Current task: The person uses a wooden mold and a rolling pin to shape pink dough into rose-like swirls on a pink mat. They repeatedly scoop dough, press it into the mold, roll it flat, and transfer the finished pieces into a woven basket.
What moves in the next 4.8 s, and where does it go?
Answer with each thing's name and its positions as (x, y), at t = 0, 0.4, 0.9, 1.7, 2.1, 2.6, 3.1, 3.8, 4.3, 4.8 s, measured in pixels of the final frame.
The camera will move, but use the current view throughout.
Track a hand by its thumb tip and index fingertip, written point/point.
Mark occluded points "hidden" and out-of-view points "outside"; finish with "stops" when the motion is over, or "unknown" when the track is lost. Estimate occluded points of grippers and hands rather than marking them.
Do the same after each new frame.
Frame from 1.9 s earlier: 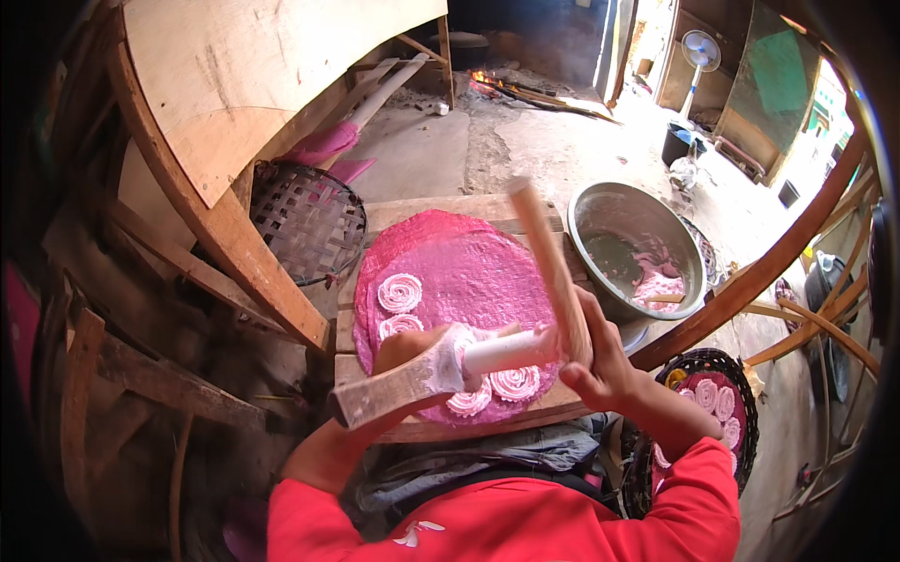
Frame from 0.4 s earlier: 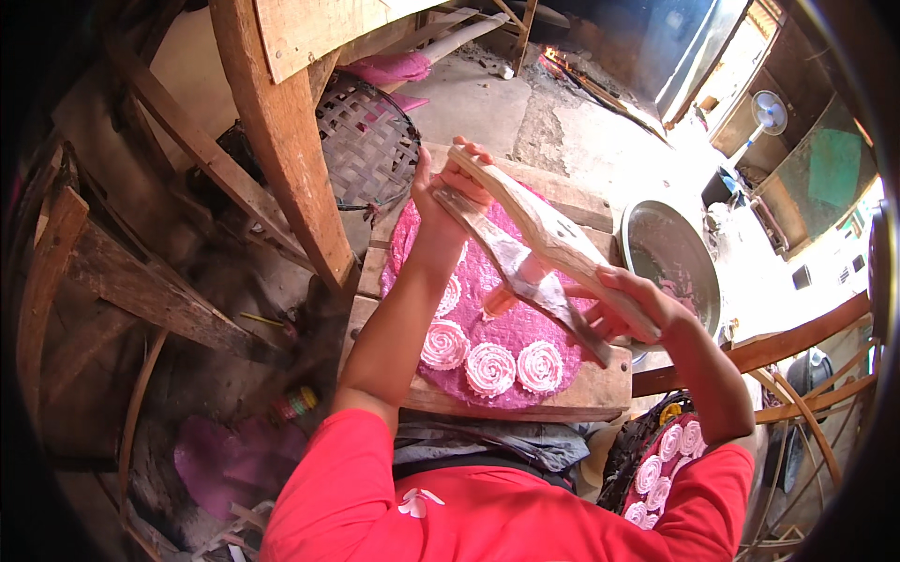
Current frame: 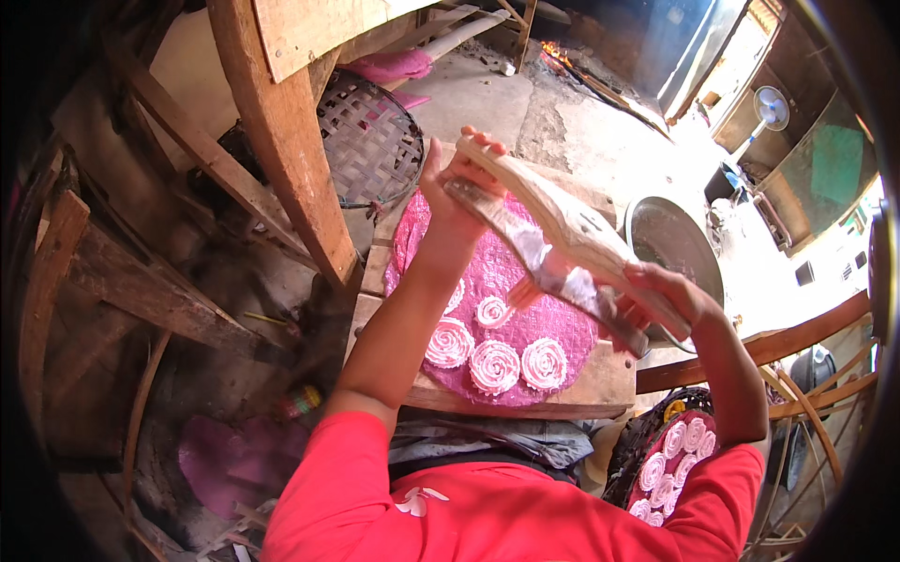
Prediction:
wooden dough mold with orange metal tube: (548, 271) (546, 262) (517, 285) (538, 270) (574, 285) (579, 274) (562, 276) (557, 281) (582, 281) (614, 301)
wooden plunger with white peg: (577, 236) (569, 230) (542, 254) (569, 246) (592, 256) (596, 247) (577, 255) (564, 247) (599, 261) (628, 287)
left hand: (420, 130)/(462, 122) (420, 127)/(459, 122) (407, 156)/(426, 156) (432, 125)/(481, 131) (473, 161)/(514, 163) (471, 149)/(514, 151) (471, 146)/(496, 156) (445, 135)/(462, 147) (493, 138)/(531, 158) (531, 182)/(564, 194)
right hand: (617, 264)/(593, 295) (618, 270)/(600, 302) (573, 289)/(525, 300) (619, 263)/(576, 296) (638, 272)/(617, 317) (647, 269)/(634, 329) (625, 271)/(604, 315) (556, 288)/(536, 300) (649, 286)/(606, 324) (662, 304)/(645, 345)

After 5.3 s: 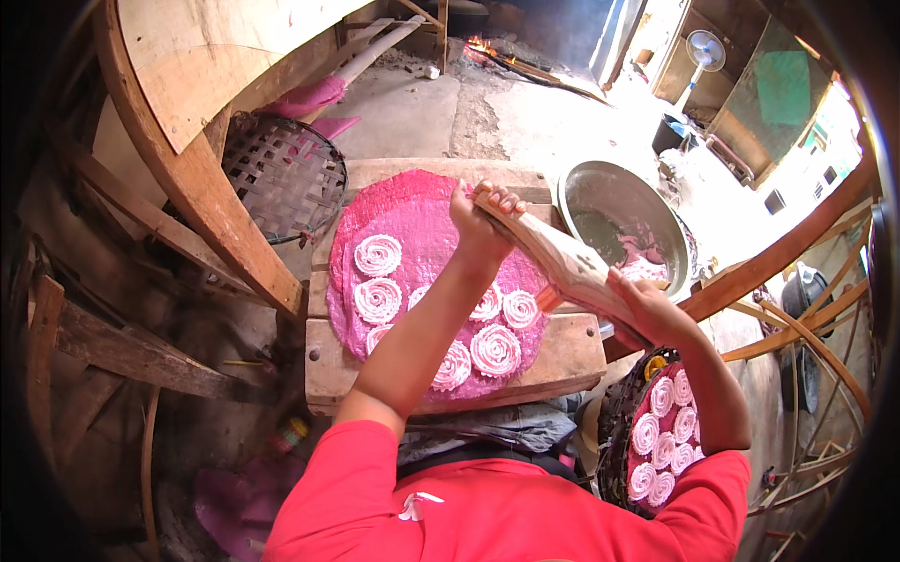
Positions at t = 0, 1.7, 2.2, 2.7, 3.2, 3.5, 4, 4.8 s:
wooden dough mold with orange metal tube: (562, 287) hidden (381, 404) (444, 340) (353, 240) (308, 93) (396, 159) (456, 107)
wooden plunger with white peg: (574, 264) (391, 374) (416, 406) (512, 368) (583, 204) (441, 167) hidden hidden
thin wooden spatula: (650, 284) (650, 284) (650, 284) (650, 284) (650, 284) (649, 263) (646, 228) (532, 171)
left hand: (454, 179)/(481, 183) (192, 270)/(232, 295) (451, 424)/(463, 395) (463, 399)/(479, 381) (379, 236)/(383, 219) (349, 86)/(339, 91) (411, 143)/(420, 125) (494, 111)/(484, 102)
right hand: (608, 271)/(608, 321) (472, 400)/(462, 380) (486, 379)/(493, 379) (420, 496)/(340, 459) (710, 175)/(697, 170) (601, 221)/(612, 217) (663, 246)/(666, 248) (543, 248)/(551, 199)

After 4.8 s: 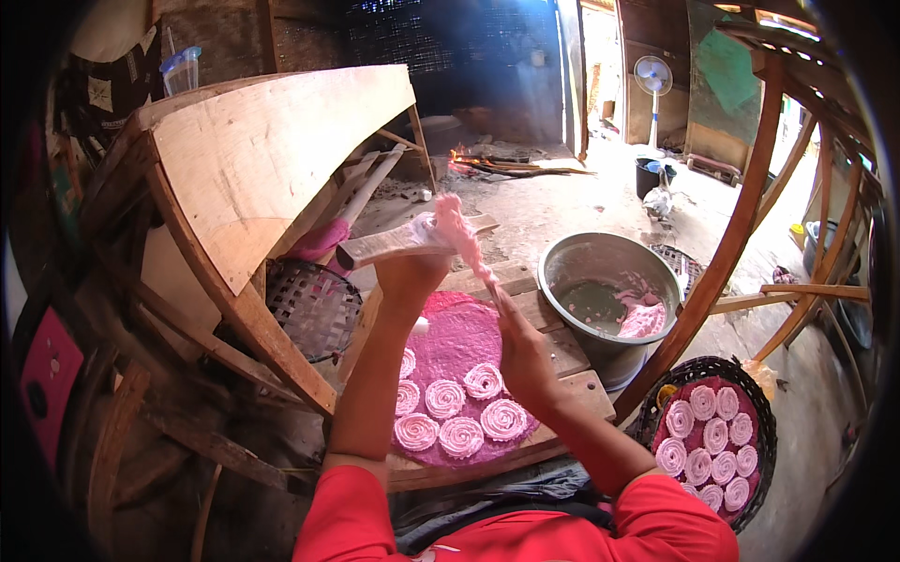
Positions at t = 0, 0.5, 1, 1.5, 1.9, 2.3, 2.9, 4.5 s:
wooden dough mold with orange metal tube: (419, 239) (471, 294) (445, 243) (433, 259) (461, 283) (435, 268) (401, 254) (434, 430)
wooden plunger with white peg: hidden (378, 297) (375, 318) (357, 317) (366, 281) (354, 306) (348, 321) (478, 361)
thin wooden spatula: (481, 271) (532, 299) (508, 279) (505, 296) (540, 270) (554, 276) (547, 263) (654, 334)
left hand: (446, 234)/(438, 229) (480, 283)/(477, 267) (466, 233)/(459, 229) (451, 247)/(441, 239) (473, 273)/(456, 253) (471, 271)/(452, 254) (435, 248)/(427, 243) (475, 446)/(478, 426)
right hand: (505, 325)/(499, 288) (572, 313)/(554, 296) (530, 318)/(520, 279) (536, 343)/(527, 320) (585, 283)/(566, 274) (607, 301)/(583, 273) (592, 295)/(575, 277) (501, 423)/(495, 344)

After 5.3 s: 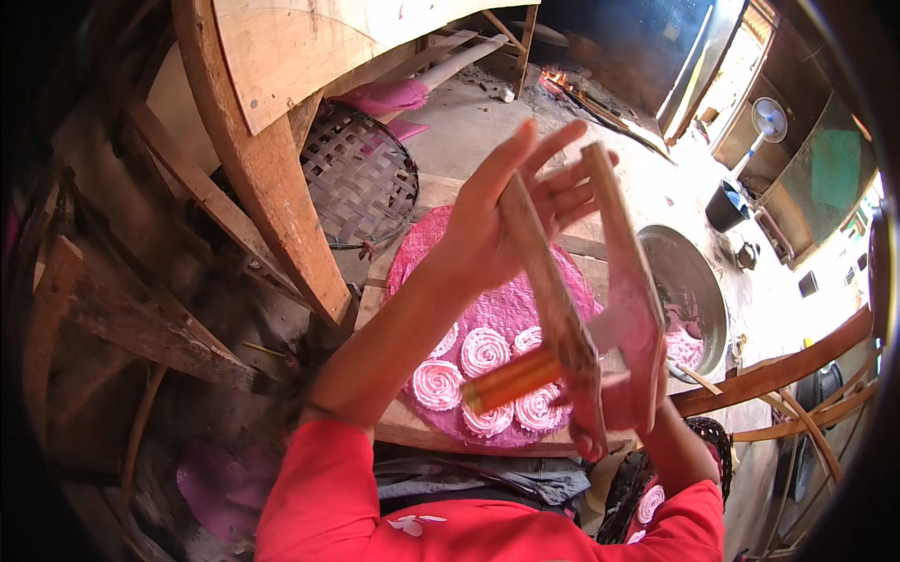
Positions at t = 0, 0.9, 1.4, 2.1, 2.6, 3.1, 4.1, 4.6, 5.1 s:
wooden dough mold with orange metal tube: (560, 334) (551, 265) (542, 251) (541, 272) (512, 230) (501, 221) (483, 239) (487, 240) (505, 307)
wooden plunger with white peg: (633, 295) (579, 234) (571, 229) (565, 241) (548, 212) (519, 198) (502, 217) (503, 211) (533, 263)
left hand: (515, 133)/(576, 136) (453, 143)/(484, 133) (447, 133)/(484, 131) (427, 156)/(453, 148) (420, 115)/(459, 115) (397, 134)/(429, 126) (400, 139)/(408, 143) (384, 126)/(389, 133) (374, 175)/(418, 190)
right hand: (652, 340)/(567, 382) (613, 252)/(594, 291) (610, 259)/(600, 309) (534, 294)/(518, 313) (590, 232)/(563, 269) (569, 208)/(578, 271) (550, 219)/(517, 257) (480, 266)/(481, 268) (605, 344)/(565, 356)

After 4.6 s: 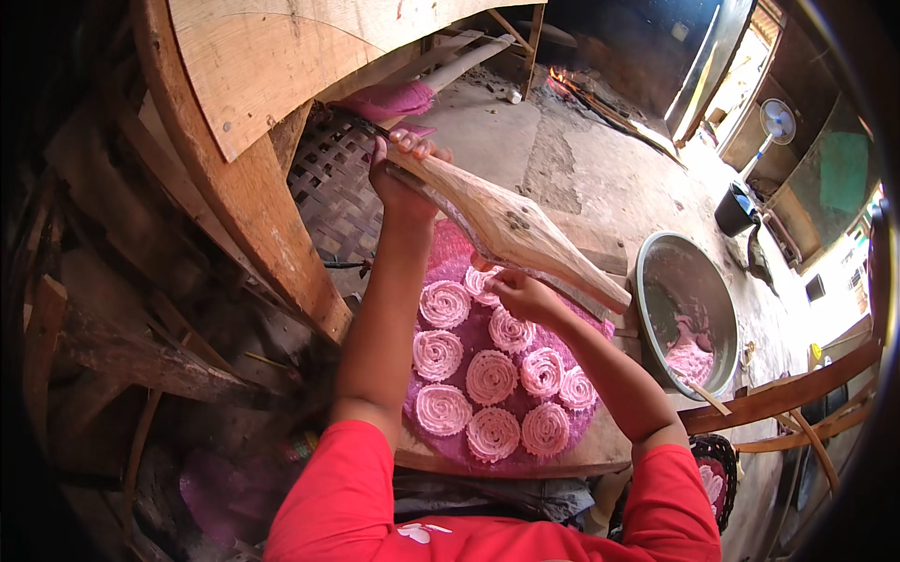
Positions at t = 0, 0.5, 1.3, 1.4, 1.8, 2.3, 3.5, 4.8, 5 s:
wooden dough mold with orange metal tube: (495, 259) (514, 338) (698, 381) (701, 381) (706, 381) (673, 380) (544, 381) (568, 336) (565, 325)
wooden plunger with white peg: (512, 228) (543, 286) (744, 368) (742, 368) (744, 371) (717, 370) (567, 357) (593, 323) (592, 312)
left hand: (384, 135)/(390, 143) (369, 198)/(420, 211) (406, 268)/(402, 254) (445, 253)/(440, 223) (600, 384)/(589, 336) (542, 448)/(567, 424) (426, 228)/(457, 245) (508, 314)/(513, 308) (507, 325)/(510, 314)
right hand: (487, 282)/(488, 282) (616, 372)/(574, 381) (730, 445)/(672, 433) (729, 450)/(671, 433) (724, 449)/(667, 434) (709, 444)/(646, 432) (613, 360)/(600, 411) (636, 348)/(616, 393) (634, 340)/(612, 385)

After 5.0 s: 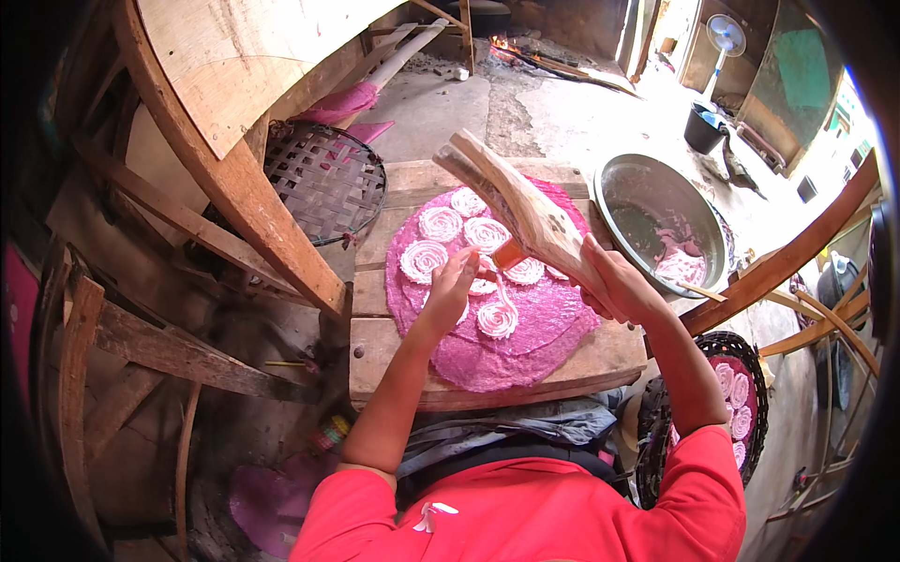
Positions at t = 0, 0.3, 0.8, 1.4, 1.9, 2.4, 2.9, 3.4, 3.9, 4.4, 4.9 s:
wooden dough mold with orange metal tube: (520, 239) (530, 242) (502, 288) (494, 379) (377, 325) (250, 190) (324, 221) (337, 215) (457, 259) (429, 293) (379, 278)
wooden plunger with white peg: (541, 222) (555, 225) (524, 260) (492, 390) (677, 288) (390, 245) (387, 289) (394, 284) (350, 290) (329, 345) (304, 345)
thin wooden spatula: (700, 291) (700, 291) (700, 291) (700, 291) (700, 291) (700, 291) (709, 247) (683, 269) (686, 221) (567, 261) (643, 290)
left hand: (474, 255)/(481, 251) (472, 314)/(469, 306) (492, 338)/(481, 294) (522, 403)/(530, 383) (425, 347)/(419, 323) (282, 204)/(264, 174) (350, 226)/(305, 192) (359, 216)/(318, 183) (473, 251)/(452, 231) (459, 275)/(431, 264) (419, 253)/(375, 244)
right hand: (588, 236)/(585, 286) (602, 239)/(592, 290) (583, 295)/(580, 337) (492, 401)/(450, 356) (737, 204)/(720, 172) (640, 251)/(645, 247) (697, 254)/(698, 251) (677, 274)/(676, 271) (709, 244)/(694, 240) (553, 241)/(560, 230) (602, 248)/(593, 226)

